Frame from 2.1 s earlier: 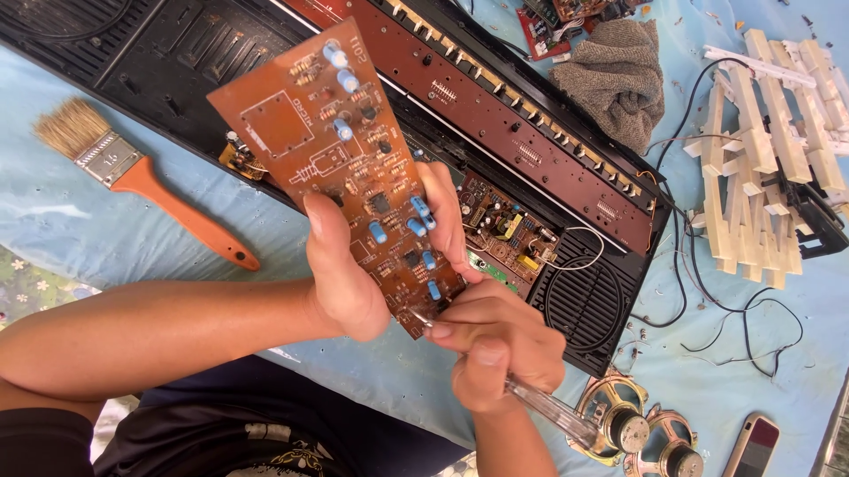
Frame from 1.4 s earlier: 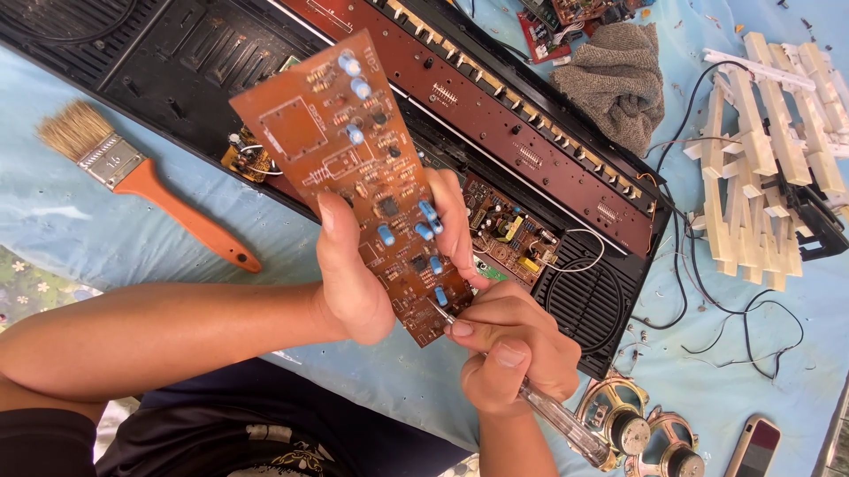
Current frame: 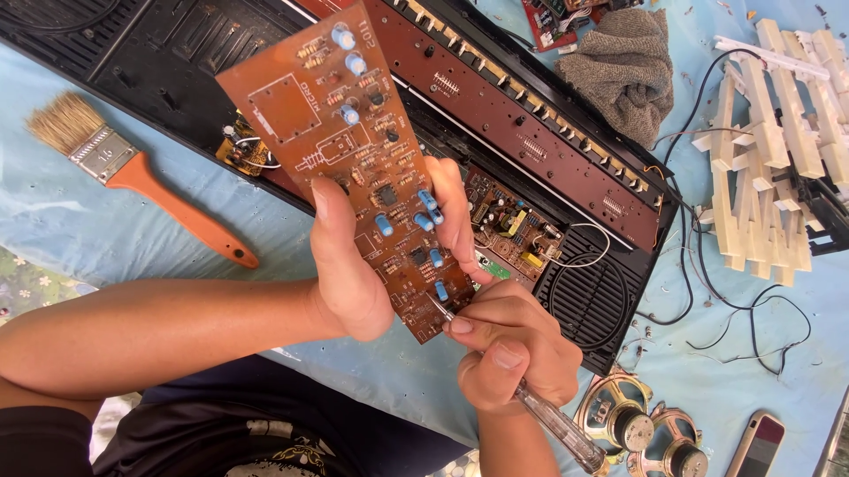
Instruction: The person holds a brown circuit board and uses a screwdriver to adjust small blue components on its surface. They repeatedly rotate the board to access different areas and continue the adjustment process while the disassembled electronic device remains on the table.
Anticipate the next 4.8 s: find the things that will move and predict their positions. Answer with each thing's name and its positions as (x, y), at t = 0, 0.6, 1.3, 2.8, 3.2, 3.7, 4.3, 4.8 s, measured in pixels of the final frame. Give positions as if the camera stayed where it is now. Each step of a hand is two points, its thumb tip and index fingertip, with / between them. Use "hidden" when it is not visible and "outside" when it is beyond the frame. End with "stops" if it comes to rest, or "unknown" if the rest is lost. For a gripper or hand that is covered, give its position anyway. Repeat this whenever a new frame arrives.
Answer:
brown circuit board with blue capacitors: (358, 175) (353, 173) (353, 170) (322, 158) (317, 158) (318, 161) (310, 165) (307, 168)
clear-handled screwdriver: (515, 386) (517, 391) (514, 390) (506, 376) (503, 372) (505, 369) (516, 370) (501, 379)
left hand: (316, 192)/(443, 242) (308, 192)/(444, 241) (306, 188)/(442, 238) (261, 168)/(421, 213) (261, 164)/(420, 213) (263, 170)/(423, 215) (246, 181)/(417, 224) (248, 182)/(414, 221)
right hand: (511, 345)/(463, 335) (513, 347)/(465, 337) (511, 349)/(461, 334) (445, 327)/(445, 301) (448, 326)/(446, 302) (449, 326)/(445, 303) (454, 327)/(446, 302) (441, 327)/(433, 304)

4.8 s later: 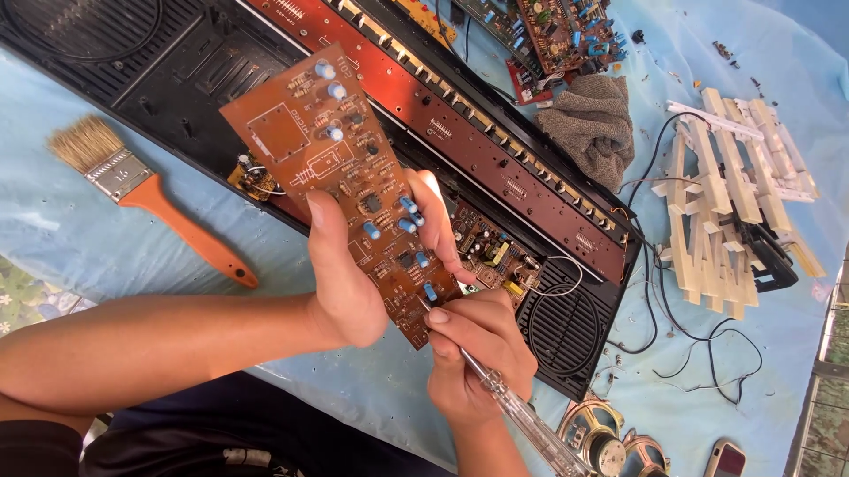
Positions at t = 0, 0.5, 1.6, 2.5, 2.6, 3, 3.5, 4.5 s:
clear-handled screwdriver: (496, 386) (489, 380) (504, 380) (502, 379) (511, 379) (512, 379) (508, 386) (515, 377)
right hand: (443, 338)/(435, 318) (439, 340)/(428, 319) (451, 341)/(439, 320) (448, 341)/(430, 327) (452, 342)/(437, 325) (452, 337)/(436, 325) (458, 342)/(441, 323) (464, 335)/(447, 320)

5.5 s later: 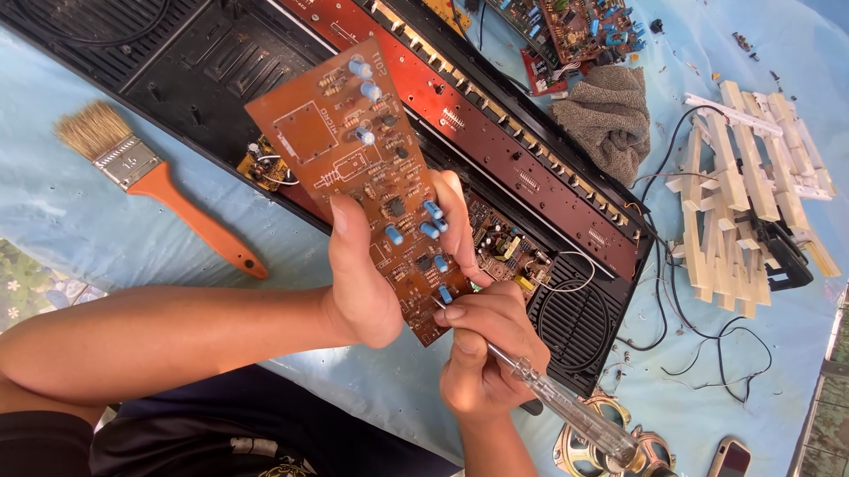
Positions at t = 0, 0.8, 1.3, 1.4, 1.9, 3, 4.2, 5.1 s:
brown circuit board with blue capacitors: (371, 192) (369, 189) (346, 164) (345, 163) (336, 172) stops
clear-handled screwdriver: (528, 374) (537, 378) (488, 388) (487, 382) (473, 382) (475, 377) (478, 371) (483, 374)
left hand: (335, 207)/(448, 247) (331, 203)/(446, 247) (291, 170)/(429, 213) (287, 179)/(427, 213) (286, 198)/(428, 222) (281, 194)/(427, 224) (286, 185)/(424, 223) (287, 198)/(426, 226)
right hand: (472, 334)/(455, 319) (482, 340)/(463, 323) (450, 338)/(465, 331) (448, 333)/(461, 325) (437, 331)/(450, 324) (440, 331)/(449, 323) stops

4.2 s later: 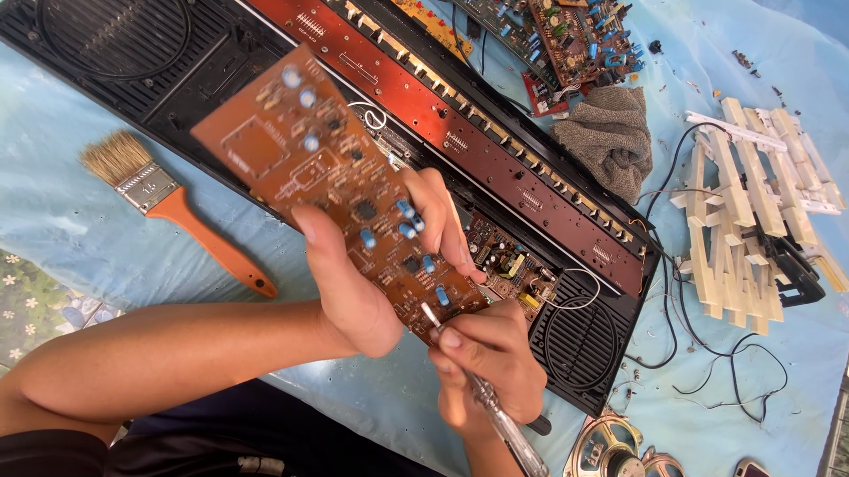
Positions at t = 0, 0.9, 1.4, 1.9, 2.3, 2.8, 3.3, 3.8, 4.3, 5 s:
brown circuit board with blue capacitors: (346, 199) (345, 204) (351, 200) (344, 222) (338, 232) (340, 233) (341, 226) (338, 230) (338, 233) (328, 222)
clear-handled screwdriver: (484, 392) (489, 395) (487, 398) (486, 404) (478, 413) (475, 416) (485, 417) (482, 417) (482, 419) (498, 412)
left hand: (299, 219)/(429, 248) (300, 230)/(431, 251) (306, 221)/(431, 248) (292, 257)/(432, 268) (284, 275)/(430, 273) (284, 272)/(429, 278) (287, 258)/(428, 276) (280, 265)/(426, 274) (281, 269)/(426, 274) (268, 268)/(427, 242)
right hand: (445, 350)/(445, 343) (450, 351)/(453, 343) (443, 351)/(445, 337) (441, 361)/(449, 347) (437, 370)/(451, 357) (440, 369)/(447, 357) (453, 379)/(454, 364) (448, 377)/(449, 362) (451, 380)/(448, 362) (468, 366)/(478, 355)

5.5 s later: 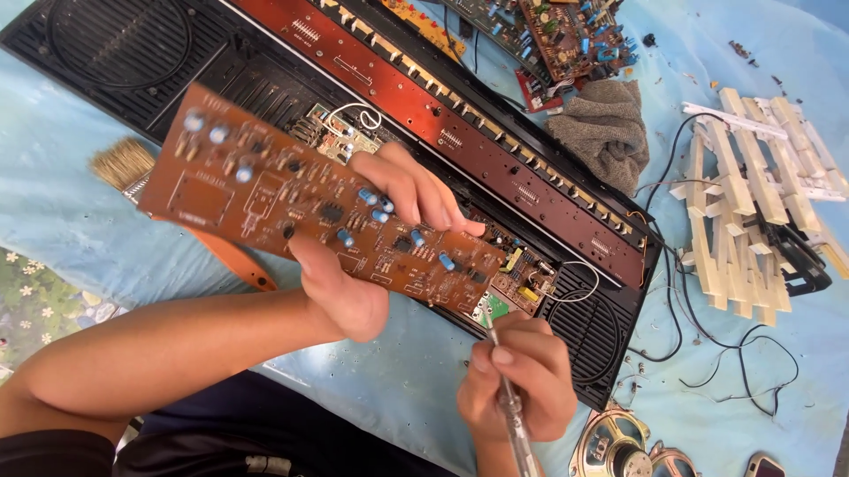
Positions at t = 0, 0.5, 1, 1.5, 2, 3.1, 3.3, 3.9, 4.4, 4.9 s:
brown circuit board with blue capacitors: (318, 212) (358, 267) (522, 241) (454, 304) (453, 283) (473, 229) (470, 234) (464, 236) (457, 240) (459, 248)
clear-handled screwdriver: (512, 408) (543, 356) (663, 359) (593, 334) (590, 329) (644, 318) (630, 310) (543, 283) (536, 285) (532, 291)
left hand: (299, 247)/(414, 217) (386, 321)/(438, 245) (409, 271)/(477, 122) (493, 339)/(518, 289) (492, 295)/(512, 254) (491, 233)/(504, 166) (486, 240)/(498, 176) (470, 247)/(490, 176) (465, 258)/(490, 184) (467, 261)/(495, 189)
right hand: (481, 348)/(494, 346) (525, 297)/(520, 262) (659, 299)/(653, 292) (567, 294)/(561, 266) (539, 290)/(600, 251) (651, 337)/(690, 304) (630, 315)/(661, 307) (526, 274)/(543, 273) (529, 277)/(524, 276) (521, 284)/(510, 287)

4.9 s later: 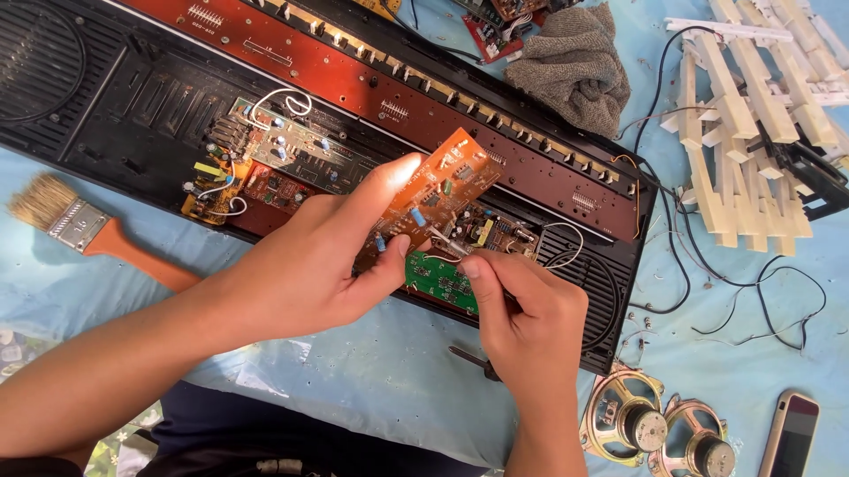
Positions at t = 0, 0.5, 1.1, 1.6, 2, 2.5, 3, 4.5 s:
brown circuit board with blue capacitors: (391, 235) (377, 237) (386, 239) (386, 240) (389, 246) (389, 246) (392, 258) (378, 262)
clear-handled screwdriver: (488, 268) (492, 269) (496, 274) (501, 281) stops
left hand: (403, 248)/(423, 160) (407, 236)/(435, 161) (411, 246)/(435, 162) (411, 251)/(437, 165) (415, 248)/(443, 180) (419, 250)/(455, 176) (426, 246)/(454, 171) (418, 236)/(439, 186)
right hand: (473, 262)/(465, 266) (462, 260)/(480, 253) (472, 261)/(486, 258) (479, 267)/(473, 270) (474, 264)/(494, 263) (482, 264)/(474, 273) (482, 265)/(501, 265) (471, 267)/(495, 260)

